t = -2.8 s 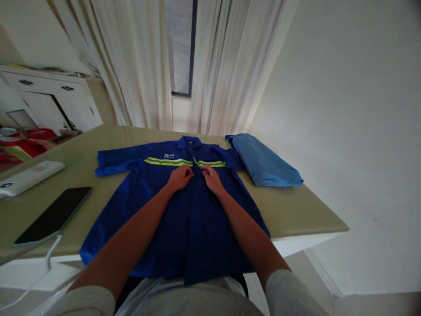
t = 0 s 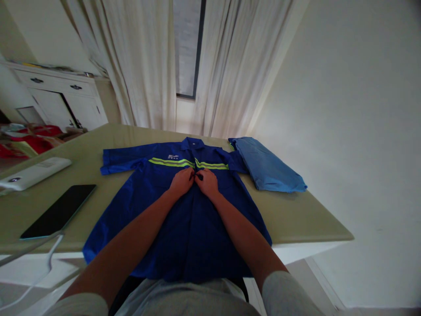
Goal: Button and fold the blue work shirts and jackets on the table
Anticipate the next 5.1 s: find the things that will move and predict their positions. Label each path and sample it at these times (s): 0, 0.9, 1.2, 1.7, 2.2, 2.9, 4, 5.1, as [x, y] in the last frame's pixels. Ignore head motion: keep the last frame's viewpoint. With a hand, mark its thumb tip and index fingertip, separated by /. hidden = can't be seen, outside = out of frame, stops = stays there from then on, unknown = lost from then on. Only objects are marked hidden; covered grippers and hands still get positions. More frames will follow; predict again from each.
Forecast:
dark blue work shirt with yellow stripes: [192, 197] [193, 196] [193, 197] [192, 196] [192, 195] [194, 196] [194, 192] [194, 186]
left hand: [191, 177]/[194, 176] [193, 176]/[195, 176] [192, 175]/[195, 175] [195, 173]/[194, 175] [193, 174]/[195, 172] [195, 176]/[196, 176] [193, 176]/[194, 173] [199, 187]/[201, 180]
right hand: [195, 176]/[195, 176] [198, 176]/[197, 174] [197, 174]/[196, 176] [196, 176]/[196, 176] [197, 174]/[196, 174] [202, 174]/[198, 173] [202, 180]/[203, 179] [201, 186]/[199, 182]

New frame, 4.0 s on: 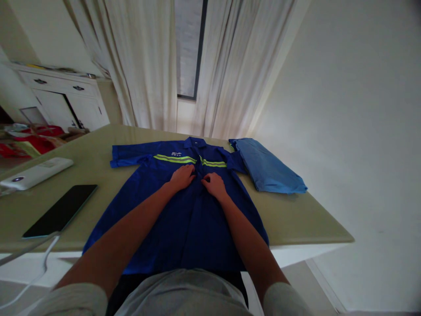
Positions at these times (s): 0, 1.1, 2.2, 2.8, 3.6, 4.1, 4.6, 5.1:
dark blue work shirt with yellow stripes: [195, 192] [194, 187] stops
left hand: [194, 177]/[195, 173] [200, 187]/[202, 180] [195, 184]/[196, 183] [196, 183]/[198, 183] [197, 181]/[199, 182] [198, 180]/[199, 180] [200, 179]/[197, 182] [198, 178]/[196, 183]

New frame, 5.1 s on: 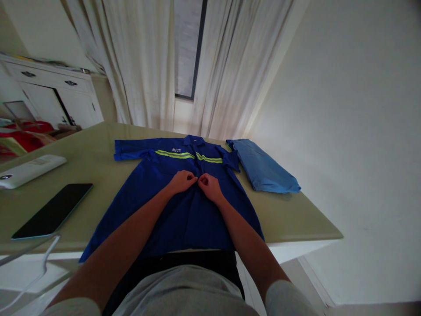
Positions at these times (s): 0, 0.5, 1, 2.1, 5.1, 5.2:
left hand: [196, 178]/[194, 182] [195, 177]/[194, 182] [196, 177]/[195, 180] [195, 181]/[199, 174] [251, 179]/[257, 146] [227, 156]/[229, 145]

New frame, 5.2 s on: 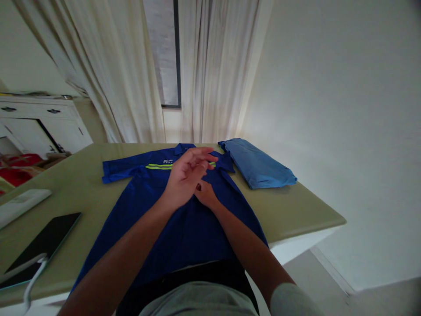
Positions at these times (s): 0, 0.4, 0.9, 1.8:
left hand: [207, 164]/[209, 151] [188, 187]/[189, 184] [186, 180]/[188, 178] [192, 211]/[191, 206]
right hand: [192, 189]/[192, 188] [201, 189]/[197, 189] [198, 203]/[192, 205] [199, 198]/[200, 201]

